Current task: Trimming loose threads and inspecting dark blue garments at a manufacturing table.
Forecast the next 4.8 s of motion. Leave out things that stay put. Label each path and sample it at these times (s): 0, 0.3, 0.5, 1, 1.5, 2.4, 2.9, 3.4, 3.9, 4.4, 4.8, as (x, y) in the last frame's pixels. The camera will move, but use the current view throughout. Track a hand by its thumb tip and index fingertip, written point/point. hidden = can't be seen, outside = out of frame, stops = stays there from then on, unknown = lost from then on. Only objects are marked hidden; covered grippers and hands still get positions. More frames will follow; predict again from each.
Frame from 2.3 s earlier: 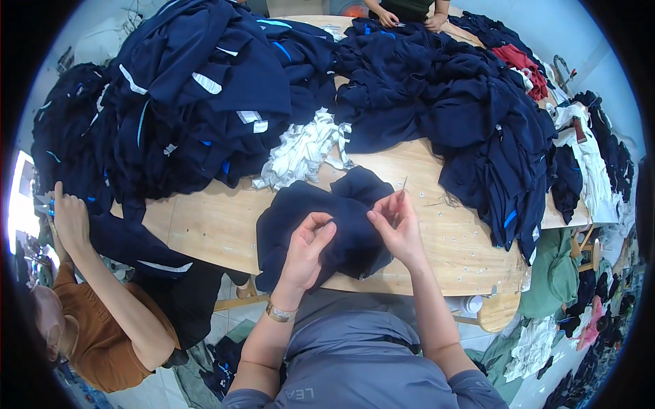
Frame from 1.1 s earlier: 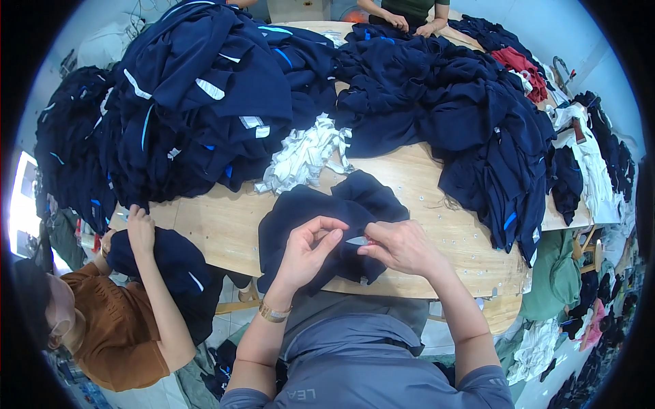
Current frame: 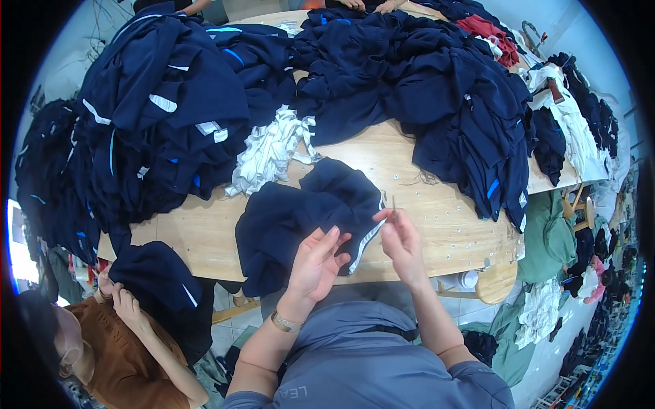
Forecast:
red-handled thread snips: (393, 213) (374, 238) (384, 209) (376, 231) (368, 241) (371, 232) (366, 237) (377, 229) (371, 196) (375, 201) (356, 221)
left hand: (334, 229)/(341, 227) (344, 236)/(350, 223) (350, 238)/(352, 223) (338, 231)/(350, 228) (329, 225)/(347, 225) (332, 229)/(346, 223) (342, 236)/(345, 223) (332, 232)/(332, 215) (320, 228)/(336, 218) (268, 215)/(258, 207) (328, 247)/(323, 256)
right hand: (381, 225)/(376, 215) (353, 234)/(357, 218) (360, 221)/(364, 217) (358, 230)/(358, 221) (361, 246)/(368, 244) (360, 239)/(372, 241) (355, 245)/(372, 245) (367, 233)/(378, 238) (345, 214)/(362, 210) (357, 208)/(369, 204) (339, 227)/(348, 228)

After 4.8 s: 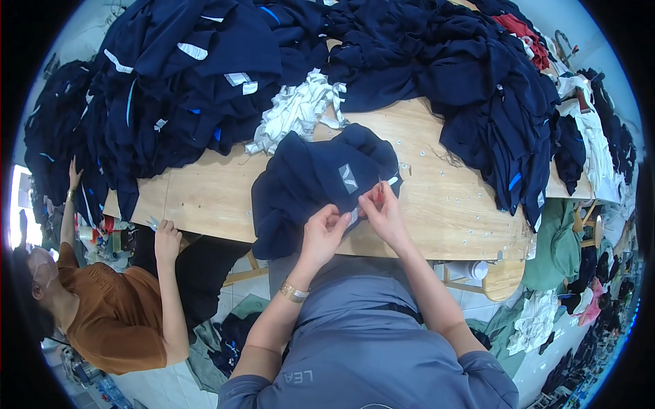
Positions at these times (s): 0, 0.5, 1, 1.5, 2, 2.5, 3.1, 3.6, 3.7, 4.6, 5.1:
red-handled thread snips: (380, 191) (376, 195) (413, 186) (410, 192) (401, 194) (375, 196) (361, 205) (364, 206) stops
left hand: (348, 215)/(341, 223) (324, 192)/(350, 198) (354, 207)/(374, 221) (328, 198)/(348, 194) (338, 194)/(335, 180) (336, 200)/(315, 179) (346, 209)/(323, 184) stops
right hand: (362, 195)/(371, 198) (354, 204)/(375, 203) (391, 188)/(404, 197) (381, 190)/(394, 203) (372, 200)/(392, 207) (365, 206)/(375, 207) (351, 217)/(370, 211) (357, 216)/(376, 210) (359, 213)/(377, 208) (353, 218)/(377, 212) (357, 209)/(375, 213)

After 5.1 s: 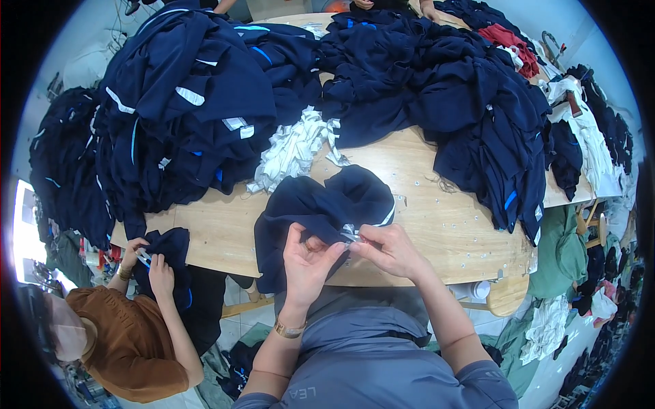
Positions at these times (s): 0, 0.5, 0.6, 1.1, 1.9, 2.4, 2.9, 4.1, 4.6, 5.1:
navy garment with white trim: (320, 219) (322, 218) (322, 218) (320, 220) (323, 233) (322, 230) (321, 234) (367, 227) (374, 183) (357, 203)
red-handled thread snips: (360, 238) (368, 225) (372, 230) (385, 207) (356, 199) (366, 188) (384, 192) hidden (496, 125) (442, 195)
left hand: (342, 246)/(322, 224) (337, 241)/(320, 220) (334, 242)/(321, 223) (318, 236)/(320, 233) (300, 196)/(285, 183) (320, 214)/(325, 199) (332, 217)/(328, 205) (323, 215)/(318, 202) (298, 223)/(306, 203) (209, 110)/(203, 110)
right hand: (352, 246)/(371, 247) (356, 244)/(372, 239) (354, 249)/(371, 234) (361, 220)/(372, 221) (341, 218)/(355, 206) (341, 213)/(356, 201) (361, 206)/(375, 199) (371, 173)/(384, 163) (470, 133)/(479, 121) (429, 192)/(437, 188)

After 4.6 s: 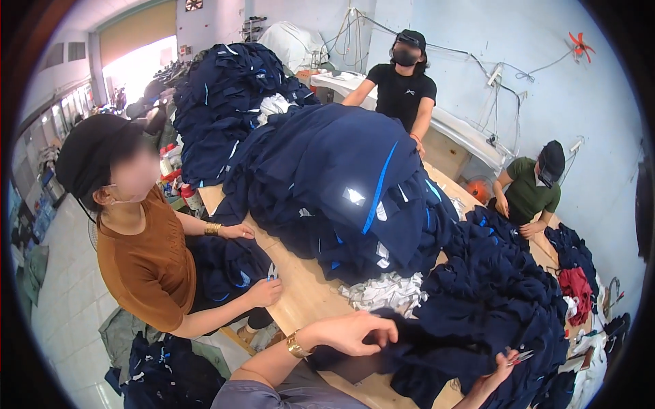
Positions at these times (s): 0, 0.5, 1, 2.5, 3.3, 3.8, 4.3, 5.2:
navy garment with white trim: (425, 353) (385, 351) (386, 353) (402, 356) (396, 345) (406, 354) (405, 350) (410, 360)
red-handled thread snips: (517, 359) (444, 386) (445, 383) (449, 384) (451, 351) (438, 380) (443, 356) (421, 359)
left hand: (376, 345)/(389, 339) (372, 222)/(368, 217) (371, 228)/(367, 222) (382, 352)/(378, 345) (393, 313)/(407, 320) (403, 328)/(414, 334) (402, 328)/(410, 336) (397, 352)/(400, 345)
right hand: (498, 357)/(509, 351) (438, 379)/(445, 379) (439, 375)/(451, 376) (445, 376)/(449, 382) (441, 354)/(451, 352) (420, 371)/(434, 375) (416, 350)/(427, 359) (403, 357)/(413, 364)

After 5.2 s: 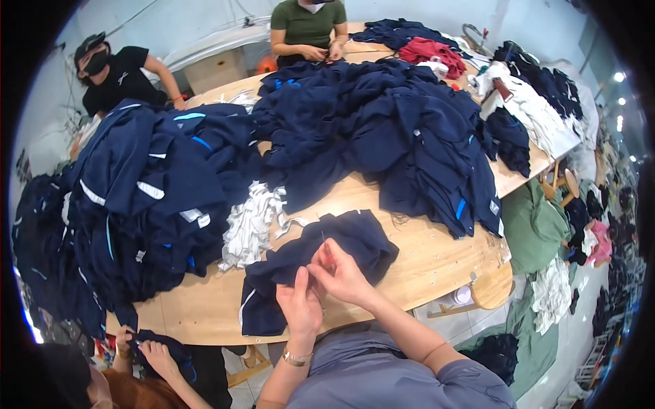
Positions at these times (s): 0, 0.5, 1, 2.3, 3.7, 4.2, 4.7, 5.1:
navy garment with white trim: (319, 262) (308, 267) (301, 271) stops
red-handled thread snips: (326, 251) (339, 287) (330, 261) (331, 270) (336, 271) (332, 288) (334, 283) (330, 277)
left hand: (299, 269)/(295, 260) (279, 258)/(288, 255) (279, 260)/(294, 258) (295, 268)/(301, 263) (291, 271)/(302, 266) (300, 276)/(309, 267) (286, 273)/(295, 261) (287, 276)/(297, 264)
right hand: (310, 266)/(325, 263) (330, 306)/(343, 296) (320, 272)/(336, 266) (322, 281)/(343, 270) (326, 280)/(339, 270) (325, 290)/(326, 282) (325, 297)/(335, 284) (321, 287)/(337, 277)

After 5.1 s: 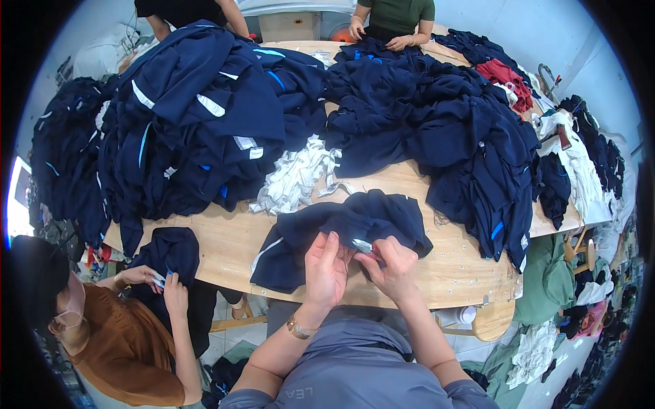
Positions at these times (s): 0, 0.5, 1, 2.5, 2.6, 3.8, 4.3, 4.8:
navy garment with white trim: (341, 233) (343, 233) (344, 235) (341, 235) (343, 235) (367, 246) (326, 264) (322, 251)
red-handled thread snips: (368, 248) (373, 249) (402, 244) (376, 249) (386, 248) (375, 228) (421, 236) (392, 226)
left hand: (328, 233)/(343, 224) (328, 234)/(341, 224) (348, 242)/(351, 226) (342, 244)/(348, 235) (339, 241)/(348, 228) (291, 223)/(293, 220) (359, 250)/(385, 260) (297, 238)/(312, 240)
right hand: (356, 256)/(375, 251) (356, 258)/(373, 250) (371, 246)/(373, 244) (363, 254)/(379, 253) (364, 252)/(382, 249) (359, 250)/(371, 233) (393, 270)/(406, 229) (366, 239)/(376, 233)

